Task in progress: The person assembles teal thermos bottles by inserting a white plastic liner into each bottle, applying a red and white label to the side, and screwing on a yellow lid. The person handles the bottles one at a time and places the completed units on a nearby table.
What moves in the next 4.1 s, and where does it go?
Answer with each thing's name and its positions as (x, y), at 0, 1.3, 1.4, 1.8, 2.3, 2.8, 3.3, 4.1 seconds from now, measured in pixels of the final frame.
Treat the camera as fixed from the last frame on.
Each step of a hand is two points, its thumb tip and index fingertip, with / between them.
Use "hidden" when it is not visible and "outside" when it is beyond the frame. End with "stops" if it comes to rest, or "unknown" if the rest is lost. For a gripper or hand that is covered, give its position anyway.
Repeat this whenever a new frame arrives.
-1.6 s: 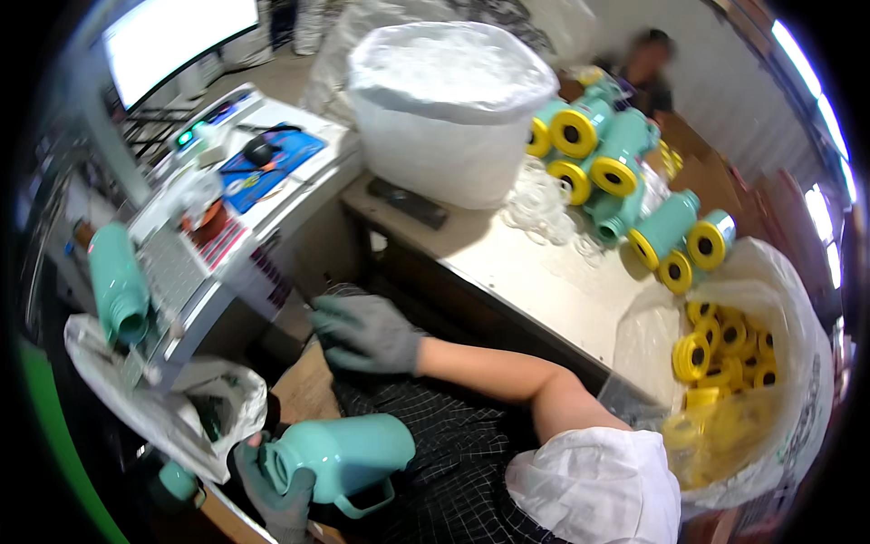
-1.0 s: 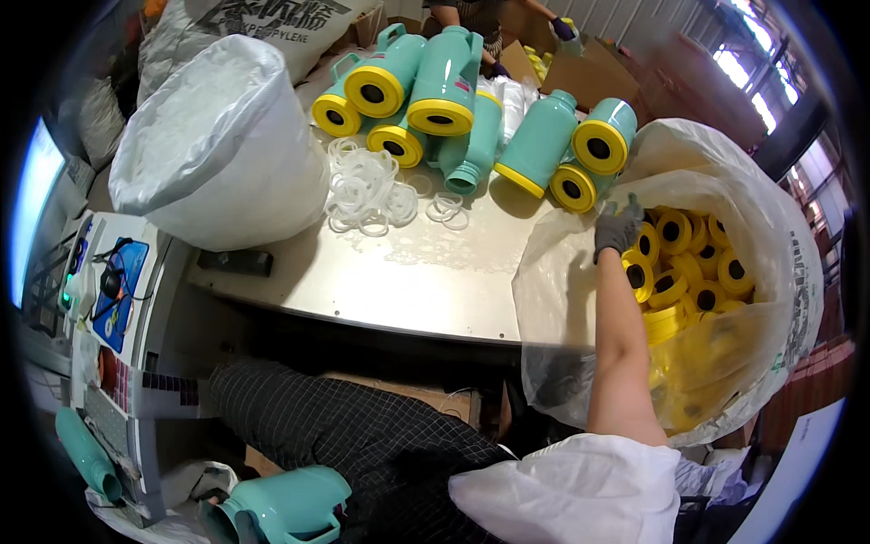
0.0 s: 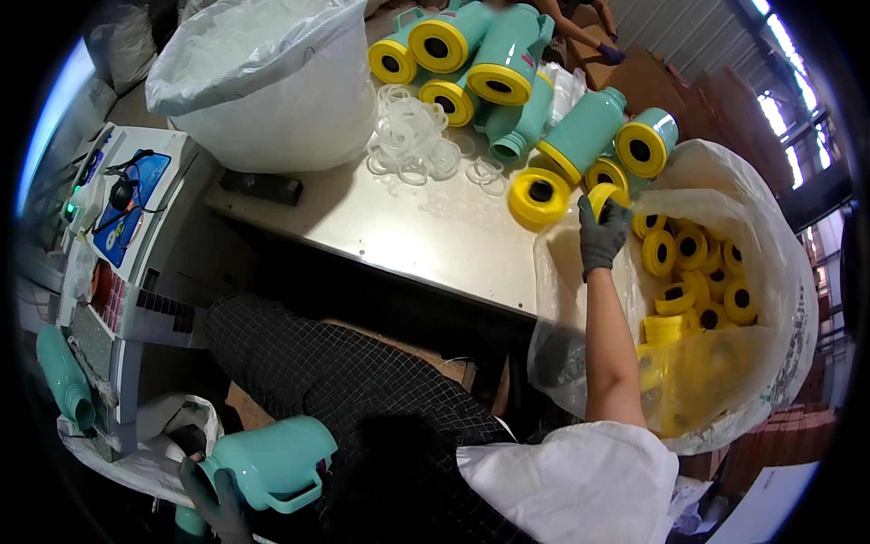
teal thermos bottle: (269, 462) (273, 425) (276, 430) (258, 420) (447, 16) hidden hidden hidden
yellow lid with black center: (606, 203) (188, 415) (196, 422) (226, 346) (441, 99) hidden hidden hidden
left hand: (215, 477)/(191, 457) (270, 461)/(265, 446) (271, 464)/(268, 452) (231, 497)/(218, 483) (285, 436)/(227, 408) (264, 495)/(244, 508) outside (344, 506)/(262, 484)
right hand: (582, 204)/(601, 200) (298, 396)/(257, 358) (303, 396)/(262, 363) (290, 330)/(286, 330) (496, 60)/(469, 45) (296, 287)/(284, 288) (274, 420)/(273, 420) (337, 498)/(255, 445)

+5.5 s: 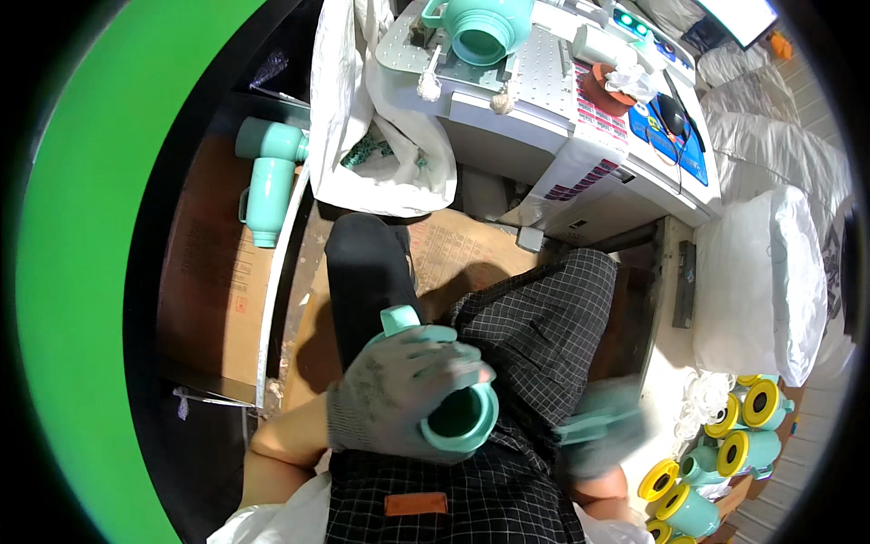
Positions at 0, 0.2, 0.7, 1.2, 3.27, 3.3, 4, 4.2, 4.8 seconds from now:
teal thermos bottle: (435, 388) (432, 385) (459, 402) (564, 405) (557, 411) (555, 412) (571, 428) (554, 426) (627, 362)
left hand: (473, 448)/(488, 371) (471, 451)/(491, 379) (433, 453)/(461, 381) (465, 383)/(517, 330) (477, 344)/(508, 316) (479, 344)/(506, 319) (501, 391)/(522, 329) (540, 422)/(570, 362) (567, 242)/(561, 209)
right hand: (602, 424)/(603, 393) (704, 368)/(717, 340) (502, 274)/(530, 245) (681, 385)/(689, 386) (441, 366)/(453, 342) (439, 366)/(449, 345) (534, 446)/(573, 416) (564, 437)/(557, 415) (584, 435)/(632, 420)

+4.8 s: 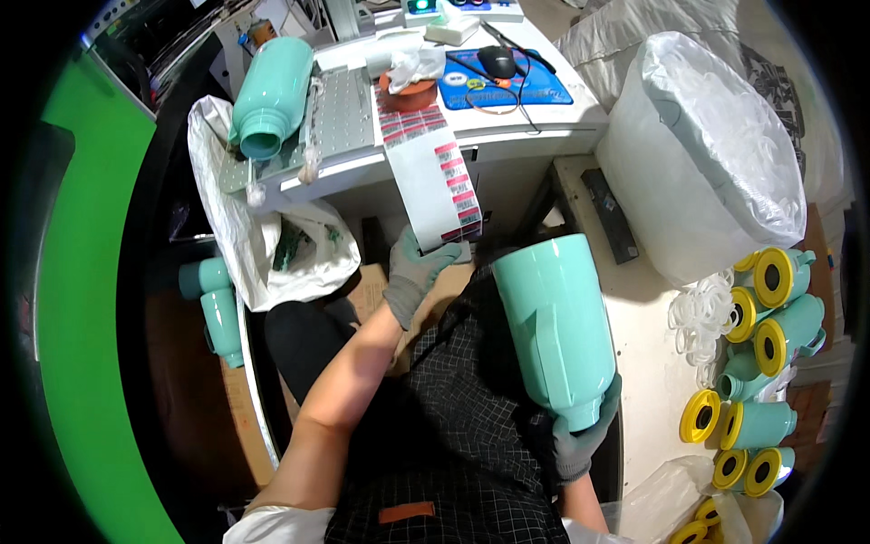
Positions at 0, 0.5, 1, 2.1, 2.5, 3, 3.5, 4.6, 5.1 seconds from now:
teal thermos bottle: (272, 94) (272, 94) (272, 94) (229, 161) (294, 412) (282, 406) (379, 405) (395, 357) (360, 395)
teal thermos bottle: (557, 330) (548, 325) (544, 333) (498, 155) (285, 93) (283, 90) (275, 90) stops
yellow lid with black center: (700, 416) (700, 416) (700, 416) (700, 416) (700, 416) (700, 416) (700, 416) (538, 338) (482, 353)
strip of red and white labels: (432, 180) (432, 177) (419, 162) stops
small red and white label: hidden (437, 231) (502, 303) (454, 102) hidden hidden hidden hidden hidden
left hand: (454, 246)/(438, 220) (439, 243)/(430, 227) (485, 302)/(496, 303) (273, 229)/(228, 192) (360, 401)/(322, 352) (351, 401)/(309, 346) (312, 371)/(300, 319) (301, 339)/(321, 336) (329, 354)/(355, 341)
right hand: (556, 417)/(615, 379) (542, 410)/(602, 374) (531, 416)/(594, 380) (531, 255)/(595, 198) (288, 156)/(272, 103) (276, 150)/(256, 105) (585, 340)/(624, 320) (532, 343)/(550, 321) (476, 395)/(498, 342)

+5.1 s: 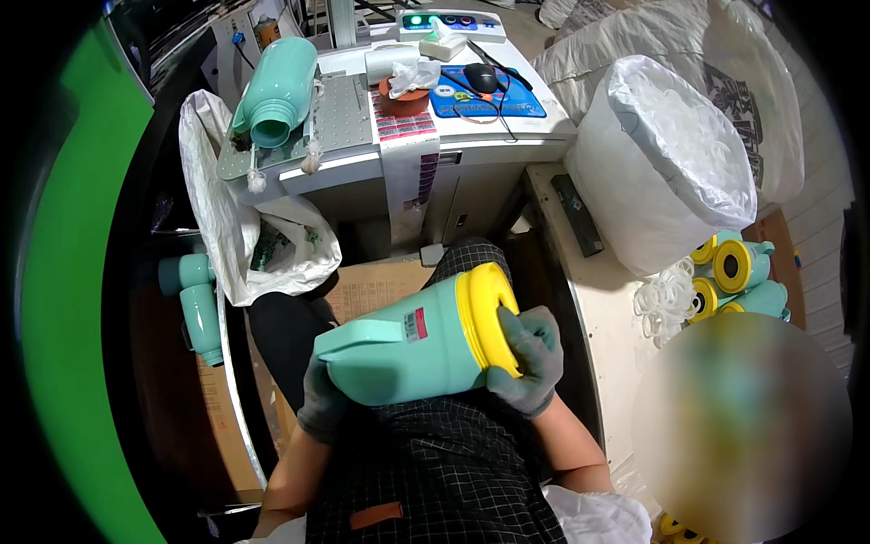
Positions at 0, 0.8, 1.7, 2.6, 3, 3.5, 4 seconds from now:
teal thermos bottle: (404, 348) (453, 349) (738, 430) (751, 399) (759, 377) stops
teal thermos bottle: (203, 322) (203, 322) (203, 322) (210, 321) (182, 333) (404, 377) (382, 360)
yellow lid with black center: (491, 320) (526, 325) hidden hidden (740, 392) stops
left hand: (321, 348)/(346, 335) (317, 346)/(318, 327) (441, 366)/(420, 326) (191, 335)/(200, 339) (204, 378)/(195, 372) (450, 422)/(438, 358) (483, 395)/(500, 340)
right hand: (479, 367)/(498, 316) (519, 355)/(513, 321) (729, 342)/(725, 338) (448, 341)/(451, 332) (366, 353)/(366, 317) (499, 379)/(504, 362) (507, 384)/(502, 374)

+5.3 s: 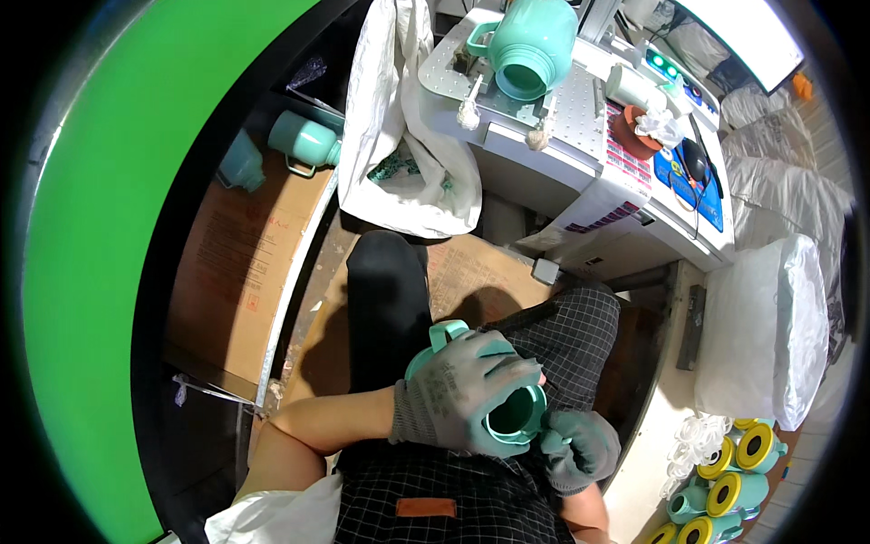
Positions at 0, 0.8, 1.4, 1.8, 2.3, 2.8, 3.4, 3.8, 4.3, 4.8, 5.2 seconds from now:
teal thermos bottle: (483, 389) (523, 412) (524, 424) (529, 430) (510, 430) (536, 426) (517, 425) (549, 439) (653, 395) (631, 404) (618, 400)
strip of red and white labels: (605, 204) (605, 204) (605, 204) (605, 204) (605, 204) (605, 204) (605, 204) (605, 204) (568, 178) (603, 231) (602, 223)
white plastic ring: hidden hidden (682, 425) (643, 421) (497, 390) (498, 392) (499, 394) hidden hidden hidden hidden
left hand: (519, 440)/(541, 377) (476, 454)/(505, 386) (495, 399)/(521, 326) (501, 398)/(544, 335) (485, 396)/(483, 381) (498, 396)/(526, 368) (491, 362)/(505, 357) (508, 407)/(533, 368) (564, 201)/(551, 192) (572, 296)/(564, 236) (562, 295)/(568, 281)
right hand: (539, 439)/(553, 424) (520, 302)/(547, 275) (667, 431)/(671, 429) (632, 384)/(643, 370) (480, 432)/(502, 404) (477, 420)/(501, 400) (479, 425)/(505, 411) (546, 459)/(600, 429) (635, 475)/(652, 447) (599, 473)/(635, 453) (570, 463)/(623, 453)

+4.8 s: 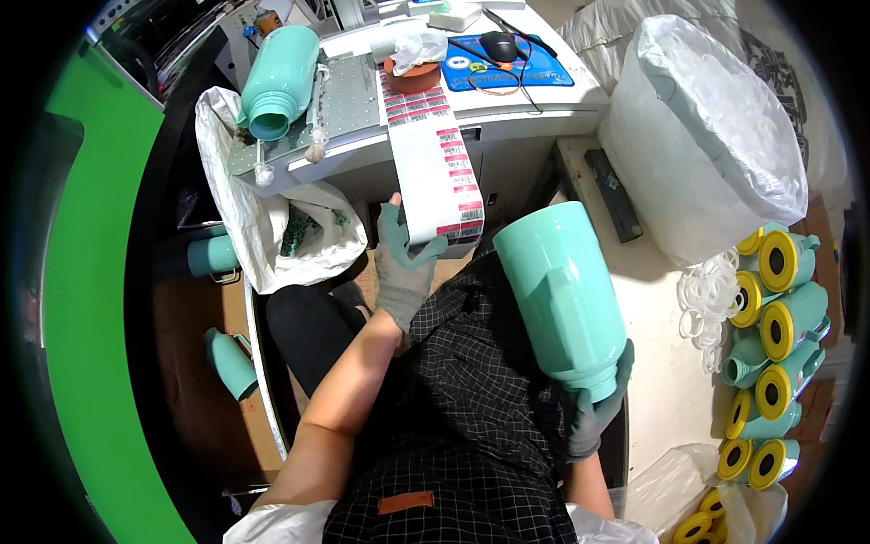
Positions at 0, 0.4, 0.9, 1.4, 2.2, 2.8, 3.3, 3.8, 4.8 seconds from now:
teal thermos bottle: (280, 80) (280, 80) (280, 80) (280, 80) (243, 270) (312, 369) (371, 365) (397, 349) (427, 319)
teal thermos bottle: (563, 299) (550, 302) (546, 312) (537, 312) (409, 105) (261, 79) (281, 76) stops
yellow lid with black center: hidden hidden hidden hidden hidden hidden (722, 515) (720, 501) (663, 444)
strip of red and white labels: (435, 166) (435, 160) (422, 140) stops
small red and white label: hidden (450, 229) (500, 278) (500, 275) (353, 73) hidden hidden hidden hidden
left hand: (442, 236)/(402, 193) (439, 241)/(437, 226) (481, 276)/(493, 280) (465, 280)/(448, 270) (292, 335)/(232, 308) (361, 390)/(334, 327) (324, 359)/(318, 294) (377, 304)/(374, 268) (311, 290)/(332, 284)
right hand: (583, 386)/(628, 344) (554, 390)/(613, 351) (540, 395)/(600, 360) (530, 399)/(595, 359) (449, 186)/(518, 115) (281, 135)/(262, 90) (509, 288)/(542, 250) (706, 492)/(712, 499) (618, 344)/(634, 308)

